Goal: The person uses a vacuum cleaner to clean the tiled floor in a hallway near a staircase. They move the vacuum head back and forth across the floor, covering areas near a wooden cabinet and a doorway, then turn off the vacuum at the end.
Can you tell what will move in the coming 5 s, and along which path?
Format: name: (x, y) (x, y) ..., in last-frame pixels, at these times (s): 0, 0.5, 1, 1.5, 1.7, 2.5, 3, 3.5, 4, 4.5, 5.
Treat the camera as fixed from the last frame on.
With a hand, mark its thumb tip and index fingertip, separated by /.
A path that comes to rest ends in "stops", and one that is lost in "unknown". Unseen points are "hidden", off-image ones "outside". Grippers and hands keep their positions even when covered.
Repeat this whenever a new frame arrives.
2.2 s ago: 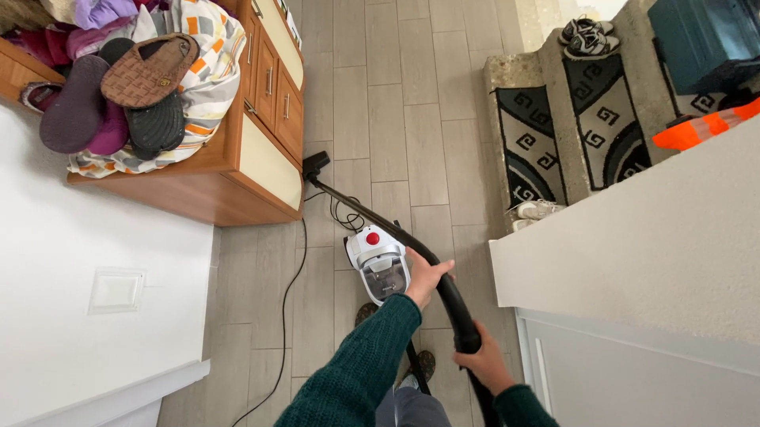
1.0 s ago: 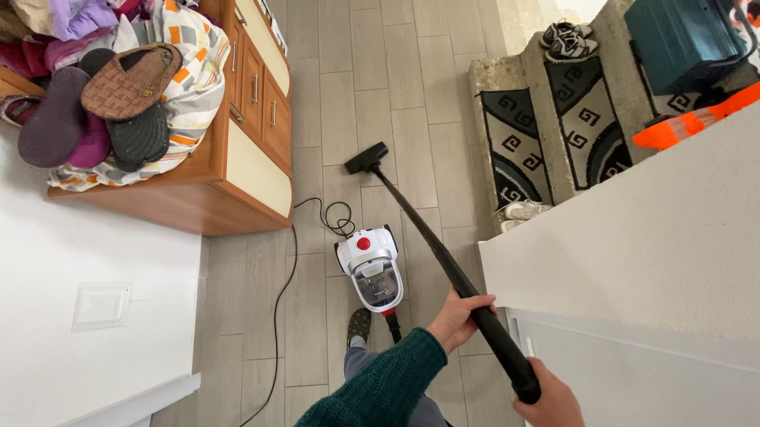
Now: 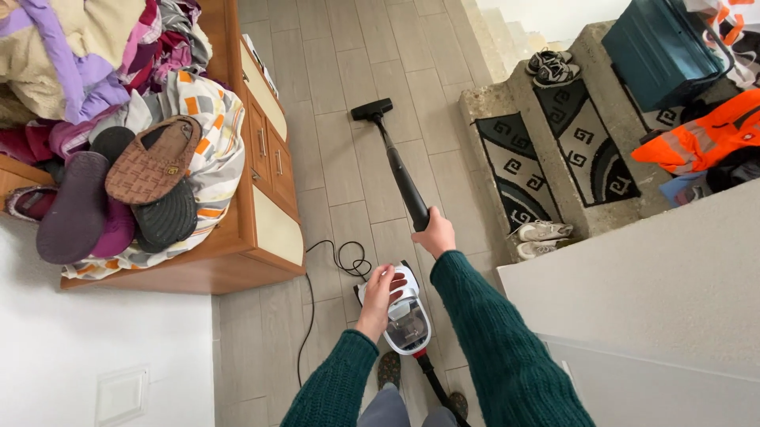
black vacuum wand with floor head and hose: (398, 168) (422, 199) (485, 272) (497, 276) (486, 250) (483, 145) (505, 145) (518, 176) (539, 169) (560, 214) (540, 268)
left hand: (390, 266)/(392, 266) (396, 269)/(400, 270) (483, 311)/(483, 316) (497, 305)/(495, 311) (493, 290)/(492, 301) (503, 184)/(496, 196) (516, 167)/(510, 179) (533, 198)/(528, 203) (539, 190)/(530, 196) (557, 236)/(549, 242) (552, 287)/(540, 294)
right hand: (414, 240)/(426, 217) (446, 277)/(458, 254) (549, 423)/(559, 400) (540, 424)/(559, 405) (511, 371)/(532, 355) (495, 208)/(501, 204) (560, 242)/(558, 233) unknown

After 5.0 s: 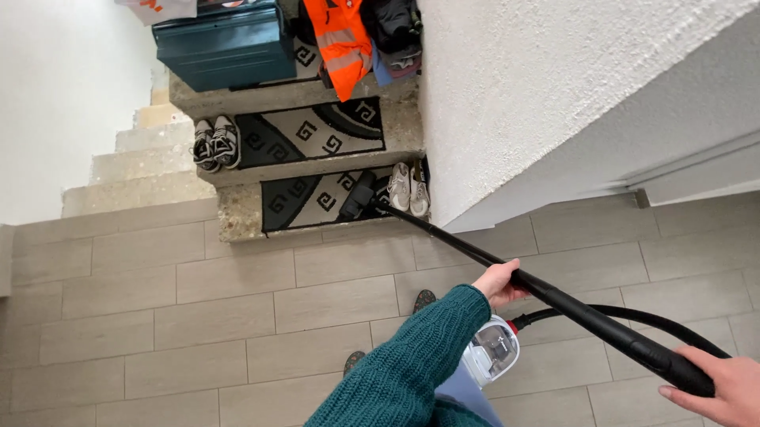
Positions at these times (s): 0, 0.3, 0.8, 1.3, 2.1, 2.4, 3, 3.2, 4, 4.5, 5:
black vacuum wand with floor head and hose: (499, 268) (480, 310) (399, 374) (377, 367) (331, 336) (313, 266) (340, 223) (376, 235) (409, 324) (363, 311) (359, 297)
left hand: (518, 260)/(523, 271) (495, 306)/(496, 317) (418, 362)/(422, 366) (393, 361)/(391, 364) (347, 323)/(347, 329) (325, 238)/(330, 245) (363, 206)/(364, 213) (403, 221)/(407, 229) (427, 308)/(417, 303) (387, 274)/(383, 276) (377, 263)/(374, 262)
right hand: (663, 390)/(668, 365) outside outside outside outside (425, 384)/(420, 361) (432, 335)/(442, 323) (469, 381)/(485, 367) outside outside outside/(367, 415)

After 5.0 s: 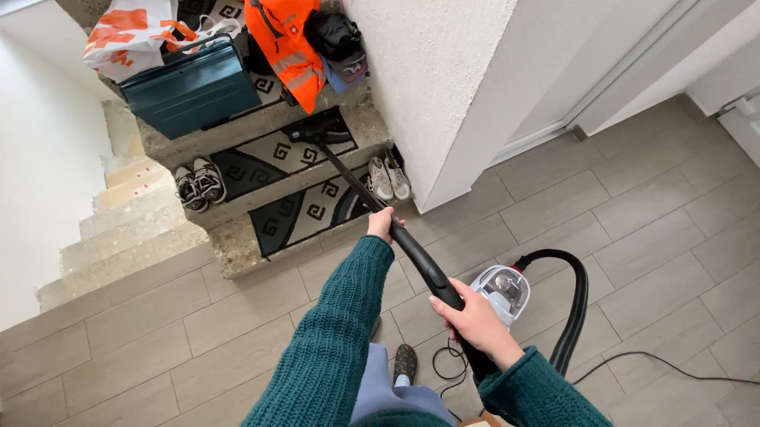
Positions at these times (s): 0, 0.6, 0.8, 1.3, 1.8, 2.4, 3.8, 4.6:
black vacuum wand with floor head and hose: (389, 223) (380, 238) (394, 236) (401, 250) (353, 309) (286, 378) (151, 415) (249, 333)
left hand: (391, 210)/(388, 213) (386, 216)/(384, 222) (392, 221)/(388, 221) (405, 243)/(400, 242) (373, 296)/(367, 305) (303, 354)/(299, 363) (202, 387)/(216, 383) (297, 274)/(307, 282)
right hand: (432, 300)/(433, 287) (422, 324)/(427, 299) (440, 324)/(440, 297) (503, 354)/(494, 315) (508, 373)/(482, 330) (442, 387)/(404, 360) (252, 386)/(230, 373) (359, 267)/(333, 267)

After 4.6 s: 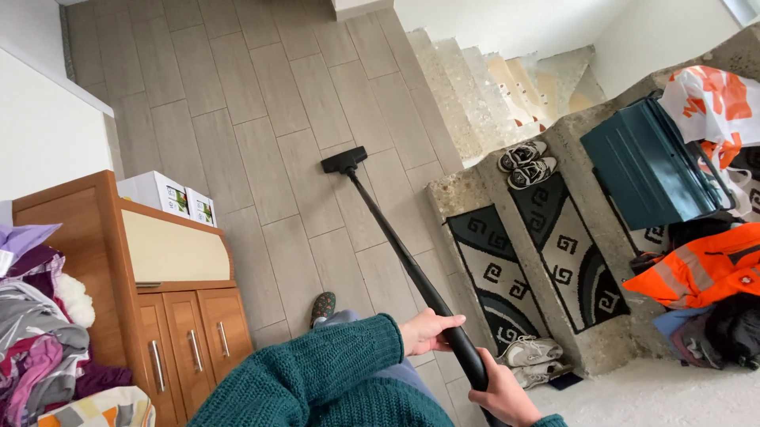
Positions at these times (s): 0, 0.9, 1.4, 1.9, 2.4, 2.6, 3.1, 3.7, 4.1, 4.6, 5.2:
black vacuum wand with floor head and hose: (406, 260) (340, 150) (289, 78) (304, 126) (371, 212) (397, 239) (382, 234) (280, 152) (218, 108) (205, 100) (267, 138)
left hand: (464, 318)/(452, 321) (370, 177)/(366, 189) (308, 96)/(310, 113) (328, 146)/(329, 160) (427, 236)/(427, 245) (455, 258)/(457, 270) (435, 249)/(436, 259) (317, 165)/(319, 175) (252, 124)/(255, 137) (237, 117)/(241, 129) (317, 145)/(319, 155)
right hand: (473, 395)/(469, 355) (373, 239)/(376, 215) (307, 153)/(314, 135) (339, 208)/(341, 186) (460, 302)/(449, 276) (497, 329)/(478, 293) (482, 319)/(459, 281) (349, 227)/(343, 204) (272, 181)/(273, 163) (261, 173)/(264, 153) (364, 209)/(358, 188)

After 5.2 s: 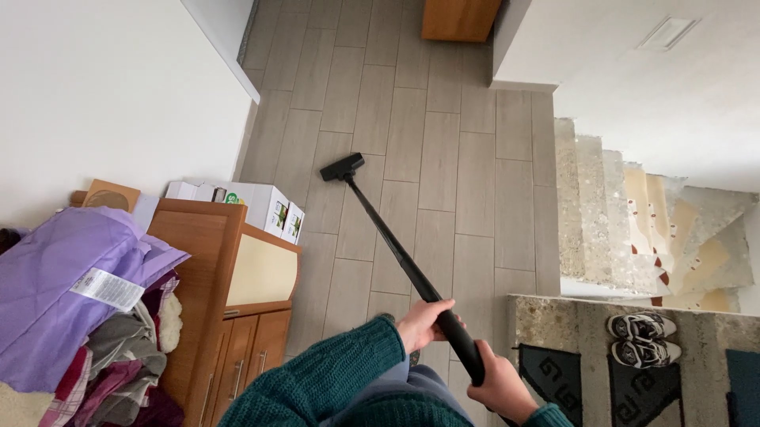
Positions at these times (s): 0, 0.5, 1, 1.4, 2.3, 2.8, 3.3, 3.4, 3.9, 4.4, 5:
black vacuum wand with floor head and hose: (401, 257) (414, 246) (354, 157) (318, 93) (294, 66) (334, 85) (389, 74) (391, 69) (379, 4) outside outside
left hand: (452, 299)/(449, 308) (468, 279)/(464, 288) (386, 182)/(381, 189) (344, 114)/(339, 121) (322, 97)/(317, 98) (367, 111)/(358, 113) (413, 109)/(406, 106) (415, 99)/(408, 96) (392, 33)/(387, 30) outside outside
right hand: (471, 387)/(471, 352) (488, 367)/(487, 336) (394, 260)/(401, 236) (348, 185)/(357, 165) (326, 149)/(332, 129) (377, 191)/(383, 172) (404, 180)/(417, 166) (405, 168)/(416, 154) (378, 96)/(391, 85) (367, 42)/(379, 34) outside

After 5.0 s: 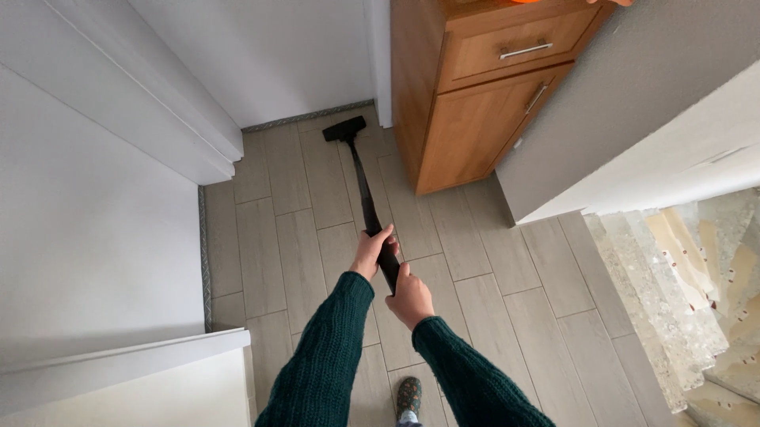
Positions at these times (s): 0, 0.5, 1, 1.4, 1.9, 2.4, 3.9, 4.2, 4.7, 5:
black vacuum wand with floor head and hose: (368, 205) (354, 190) (371, 257) (358, 285) (294, 227) (268, 198) (399, 357) (419, 418) (470, 425) (465, 372)
left hand: (394, 227)/(380, 231) (373, 216)/(351, 207) (413, 309)/(382, 296) (407, 331)/(373, 320) (332, 262)/(305, 251) (297, 241)/(284, 232) outside/(412, 411) outside outside outside/(470, 417)
right hand: (389, 301)/(404, 269) (363, 264)/(378, 241) (409, 351)/(418, 326) (405, 381)/(412, 350) (326, 307)/(337, 287) (290, 290)/(304, 262) outside outside outside outside

